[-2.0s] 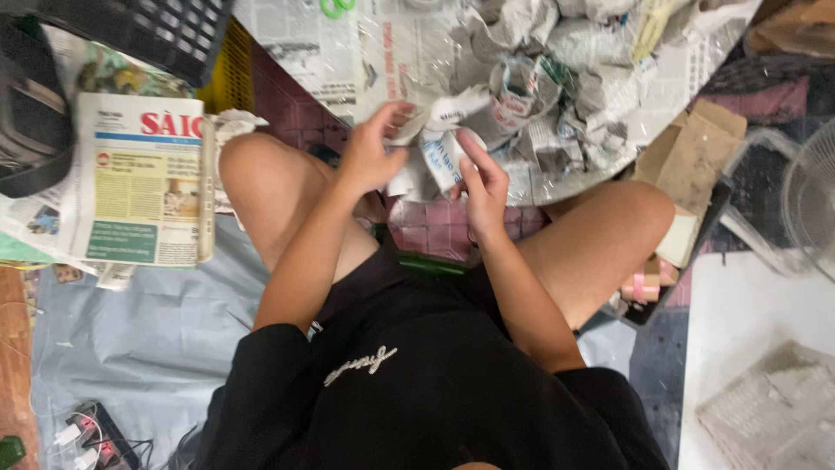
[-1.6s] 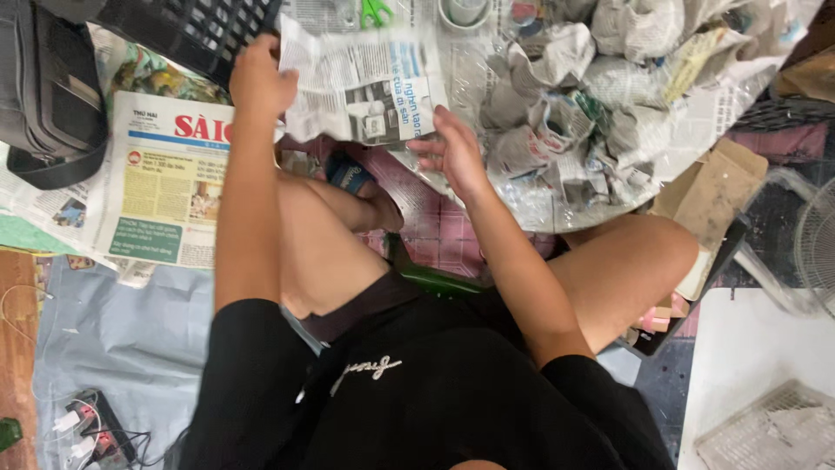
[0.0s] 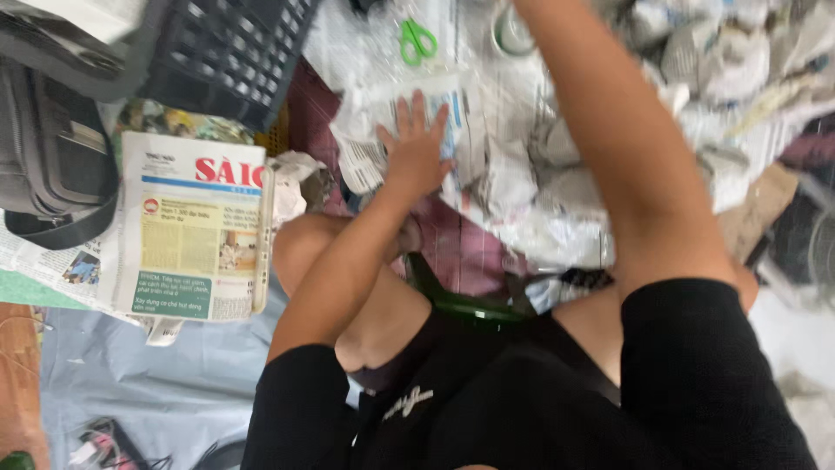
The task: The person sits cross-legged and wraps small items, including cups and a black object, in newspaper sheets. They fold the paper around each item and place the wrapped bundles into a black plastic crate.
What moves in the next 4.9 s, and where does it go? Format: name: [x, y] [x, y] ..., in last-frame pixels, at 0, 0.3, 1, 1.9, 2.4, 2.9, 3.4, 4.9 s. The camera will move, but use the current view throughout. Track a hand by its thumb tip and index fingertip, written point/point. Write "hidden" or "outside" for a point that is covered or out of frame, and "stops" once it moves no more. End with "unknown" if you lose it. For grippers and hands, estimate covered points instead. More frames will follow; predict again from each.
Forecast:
newspaper sheet with blue headline: [411, 131] [400, 133] [402, 137] [425, 164] [419, 176] [402, 134] [413, 162] [417, 166]
white patterned ceramic cup: hidden hidden hidden outside outside [422, 22] [407, 113] [410, 112]
left hand: [454, 166]/[444, 103] [449, 173]/[439, 106] [439, 148]/[426, 112] [444, 185]/[438, 133] [426, 162]/[433, 155] [440, 183]/[450, 136] [454, 203]/[461, 157] [404, 146]/[391, 94]

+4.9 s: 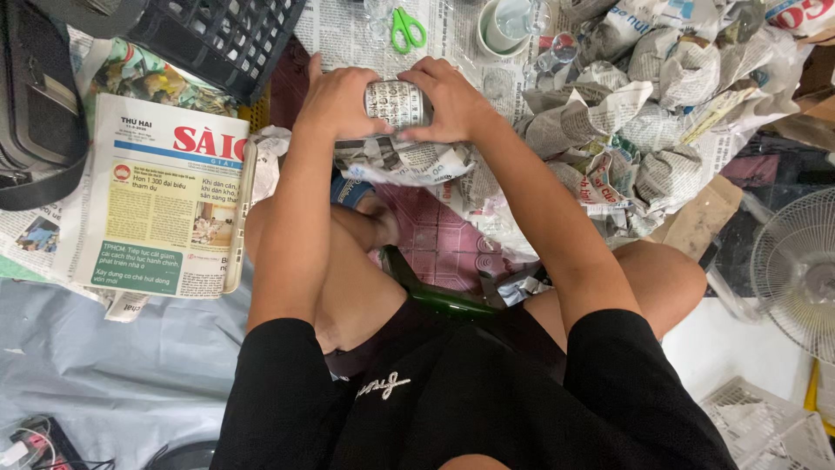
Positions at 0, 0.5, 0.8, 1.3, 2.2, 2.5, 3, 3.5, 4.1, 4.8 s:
newspaper sheet with blue headline: [398, 154] [406, 145] [406, 142] [406, 150] [393, 139] [394, 137] [388, 108] [381, 130] [397, 119] [398, 125]
white patterned ceramic cup: [394, 102] [401, 84] [399, 85] [393, 90] [397, 95] [399, 99] hidden hidden hidden hidden
left hand: [387, 133]/[377, 84] [390, 111]/[389, 57] [392, 113]/[389, 60] [404, 112]/[391, 61] [390, 108]/[392, 74] [385, 114]/[394, 70] [388, 118]/[388, 83] [372, 143]/[389, 81] [381, 131]/[398, 81] [379, 138]/[400, 74]
right hand: [408, 138]/[406, 75] [412, 114]/[414, 59] [408, 120]/[403, 44] [416, 109]/[398, 53] [411, 91]/[410, 69] [406, 87]/[415, 66] [392, 112]/[399, 65] [386, 148]/[381, 98] [402, 134]/[404, 84] [403, 144]/[409, 91]

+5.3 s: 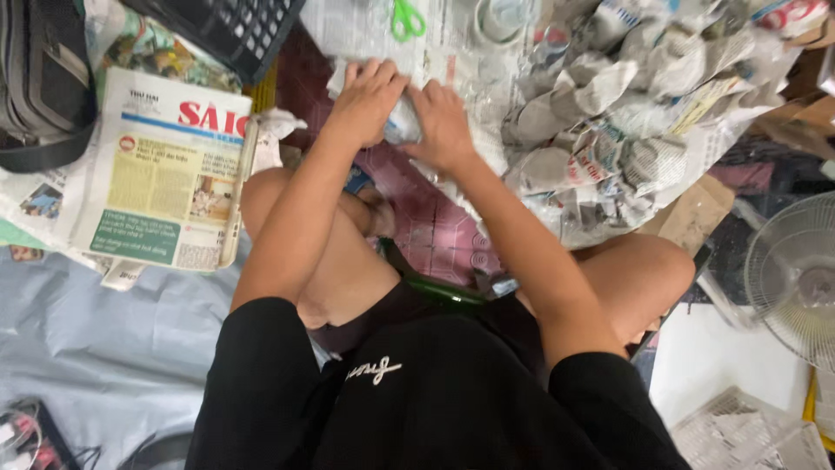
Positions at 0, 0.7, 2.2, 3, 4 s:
newspaper sheet with blue headline: [398, 117] [382, 109] [496, 105] [521, 87] [512, 87]
left hand: [376, 117]/[405, 76] [361, 118]/[393, 76] [494, 119]/[488, 63] [519, 118]/[532, 54] [497, 129]/[522, 63]
right hand: [403, 149]/[408, 86] [382, 140]/[400, 84] [483, 215]/[508, 158] [478, 222]/[488, 174] [466, 227]/[470, 182]

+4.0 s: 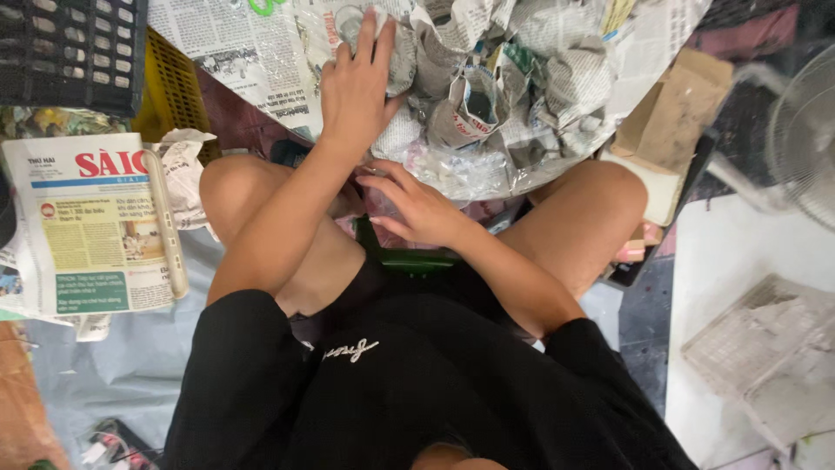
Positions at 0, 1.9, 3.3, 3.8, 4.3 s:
newspaper sheet with blue headline: [385, 55] [365, 65] stops
newspaper sheet with blue headline and photo: hidden outside [404, 205] [396, 161] [415, 176]
left hand: [398, 103]/[386, 24] outside [387, 230]/[396, 190] [328, 170]/[341, 178] [347, 194]/[342, 195]
right hand: [380, 225]/[361, 180] [315, 279]/[296, 242] [400, 232]/[432, 236] [457, 193]/[448, 188] [449, 189]/[483, 170]

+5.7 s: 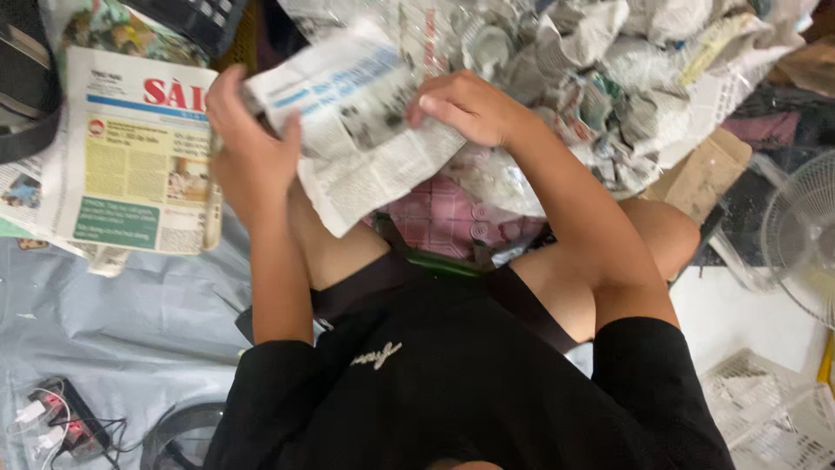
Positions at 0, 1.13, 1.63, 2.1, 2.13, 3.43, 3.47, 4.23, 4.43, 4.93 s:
newspaper sheet with blue headline and photo: [359, 124] [408, 93] [391, 100] [397, 102] [397, 102] [366, 83] [365, 81] [372, 86] [394, 72] [396, 87]
small black oval dish: hidden hidden outside outside outside [359, 78] [360, 74] [357, 52] [374, 76] [373, 55]
left hand: [304, 123]/[251, 82] [441, 124]/[439, 65] [439, 125]/[439, 66] [428, 130]/[431, 79] [428, 131]/[430, 80] [314, 73]/[313, 82] [309, 68]/[310, 79] [313, 71]/[311, 73] [364, 94]/[359, 78] [391, 117]/[378, 81]

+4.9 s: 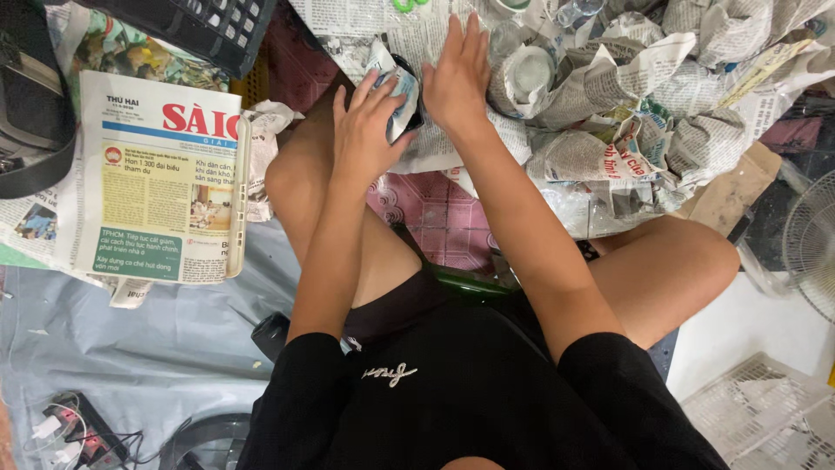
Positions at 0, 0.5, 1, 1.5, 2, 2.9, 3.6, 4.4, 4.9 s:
newspaper sheet with blue headline and photo: [420, 104] [421, 100] [401, 123] [399, 125] [401, 108] [398, 94] [391, 110] [620, 231] [797, 172]
left hand: [414, 137]/[402, 99] [413, 137]/[401, 108] [394, 126]/[386, 103] [378, 128]/[380, 140] [383, 138]/[392, 104] [393, 120]/[388, 113] [393, 121]/[390, 111] [586, 260]/[602, 204] [806, 164]/outside
right hand: [428, 66]/[457, 13] [417, 56]/[442, 23] [381, 102]/[384, 72] [382, 83]/[385, 91] [403, 56]/[397, 81] [411, 106]/[413, 87] [416, 132]/[400, 112] [653, 263]/[625, 224] [757, 235]/[805, 184]

